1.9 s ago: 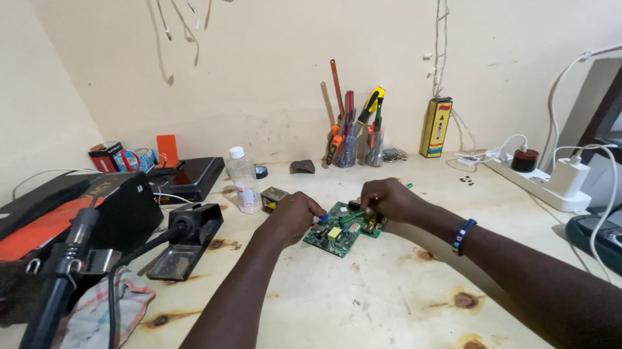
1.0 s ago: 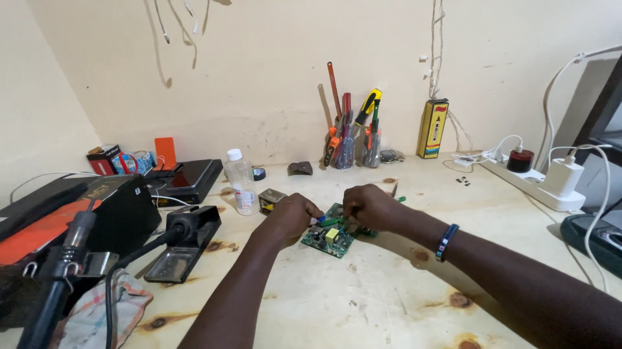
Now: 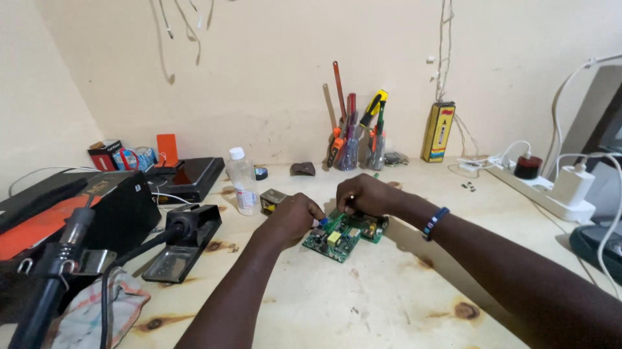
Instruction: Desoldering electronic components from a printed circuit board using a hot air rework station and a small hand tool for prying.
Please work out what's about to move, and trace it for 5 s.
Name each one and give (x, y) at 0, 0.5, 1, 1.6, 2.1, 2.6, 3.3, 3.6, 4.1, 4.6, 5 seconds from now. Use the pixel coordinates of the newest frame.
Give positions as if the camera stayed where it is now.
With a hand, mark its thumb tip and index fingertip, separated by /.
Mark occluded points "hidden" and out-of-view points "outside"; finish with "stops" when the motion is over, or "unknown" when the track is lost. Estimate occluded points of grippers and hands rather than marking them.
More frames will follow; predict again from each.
green circuit board: (341, 233) (340, 232) (342, 233) (336, 209) (334, 200) (332, 198) (333, 198) (328, 197) (331, 192) stops
green toothbrush: (345, 210) (355, 217) (358, 215) (375, 196) (372, 203) (394, 209) (397, 185) (382, 196) (382, 201) stops
left hand: (315, 217)/(322, 215) (316, 219)/(323, 215) (326, 213)/(323, 219) (318, 194)/(315, 198) (313, 187)/(312, 187) (314, 185)/(313, 184) (310, 188)/(309, 188) (302, 187)/(303, 186) (307, 185)/(305, 181) (304, 182)/(306, 175) (301, 183)/(306, 176)
right hand: (344, 213)/(338, 210) (360, 217)/(356, 215) (361, 214)/(359, 214) (368, 193)/(366, 188) (355, 207)/(352, 206) (351, 209)/(344, 210) (378, 177)/(383, 171) (368, 198)/(370, 172) (366, 209)/(374, 169) stops

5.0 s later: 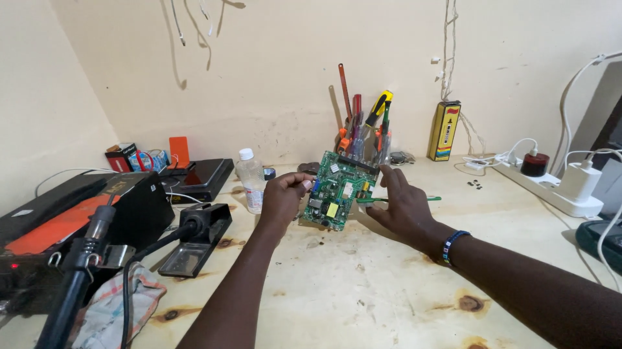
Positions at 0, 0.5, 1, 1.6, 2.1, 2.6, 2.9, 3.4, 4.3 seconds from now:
green toothbrush: (389, 200) (389, 200) (389, 200) (385, 206) (384, 204) (384, 216) (378, 223) stops
left hand: (308, 182)/(313, 175) (309, 183)/(314, 175) (309, 185)/(314, 176) (311, 185)/(310, 178) (307, 180)/(304, 174) (321, 183)/(318, 176) (315, 180)/(313, 179) (314, 177)/(318, 178) (309, 180)/(313, 182)
right hand: (369, 208)/(381, 166) (370, 206)/(382, 167) (371, 206)/(383, 167) (362, 212)/(377, 168) (362, 210)/(374, 174) (363, 203)/(363, 193) (362, 211)/(362, 208) (362, 216)/(363, 215) (364, 217)/(365, 219)

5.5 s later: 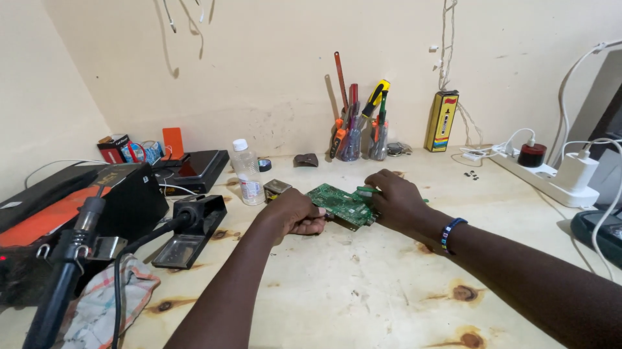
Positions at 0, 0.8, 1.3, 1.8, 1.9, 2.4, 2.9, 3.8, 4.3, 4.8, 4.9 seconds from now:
green circuit board: (342, 206) (351, 214) (351, 214) (351, 214) (351, 214) (351, 214) (349, 213) (350, 214) (346, 218) stops
green toothbrush: (374, 192) (382, 192) (387, 188) (389, 173) (383, 174) (374, 180) (387, 180) (390, 172) (391, 146) (171, 280) (97, 330)
small metal transformer: (276, 190) (276, 190) (291, 191) (300, 171) (318, 172) (362, 183) (379, 194) (373, 197) stops
left hand: (323, 212)/(321, 217) (254, 149)/(230, 154) (291, 193)/(273, 186) (309, 175)/(287, 157) (326, 179)/(309, 160) (362, 186)/(346, 164) (309, 190)/(315, 186) (305, 198)/(314, 197) (306, 198)/(312, 196) (296, 196)/(307, 192) (297, 193)/(306, 191)
right hand: (376, 194)/(368, 186) (380, 193)/(375, 187) (385, 186)/(380, 183) (375, 173)/(371, 163) (363, 183)/(361, 161) (366, 207)/(353, 171) (387, 209)/(365, 176) (408, 193)/(379, 173) (400, 163)/(390, 148) (152, 270)/(169, 263) (83, 302)/(77, 303)

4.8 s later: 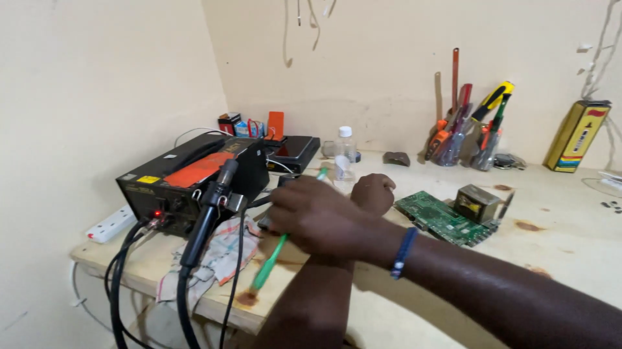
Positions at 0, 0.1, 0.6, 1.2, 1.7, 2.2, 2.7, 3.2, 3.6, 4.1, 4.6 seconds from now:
green circuit board: (445, 219) (445, 219) (445, 219) (445, 219) (445, 219) (445, 219) (445, 219) (443, 216) (440, 216) (436, 210) (436, 210)
green toothbrush: (283, 238) (230, 262) (197, 273) (274, 145) (376, 122) (488, 109) (458, 174) (485, 171) (479, 179) (482, 180) (497, 163)
small metal transformer: (477, 204) (477, 204) (477, 204) (477, 204) (477, 204) (477, 204) (466, 200) (476, 199) (475, 199) (466, 192) (466, 192)
black hot air gun: (212, 202) (212, 202) (214, 205) (304, 103) (383, 129) (366, 150) (358, 164) (349, 158) (351, 158) (354, 161) (357, 161)
left hand: (383, 190)/(395, 189) (385, 187)/(394, 187) (381, 170)/(387, 172) (365, 140)/(365, 140) (386, 139)/(385, 142) (374, 142)/(372, 154) (368, 159)/(366, 171) (356, 152)/(354, 165) (358, 154)/(356, 166) (360, 154)/(359, 165) (363, 154)/(360, 164)
right hand: (271, 226)/(282, 224) (223, 238)/(219, 237) (188, 246)/(197, 245) (270, 129)/(264, 118) (373, 138)/(368, 121) (482, 130)/(475, 117) (473, 200)/(471, 190) (491, 217)/(484, 193) (468, 239)/(480, 193) (462, 210)/(479, 183) (496, 186)/(502, 180)

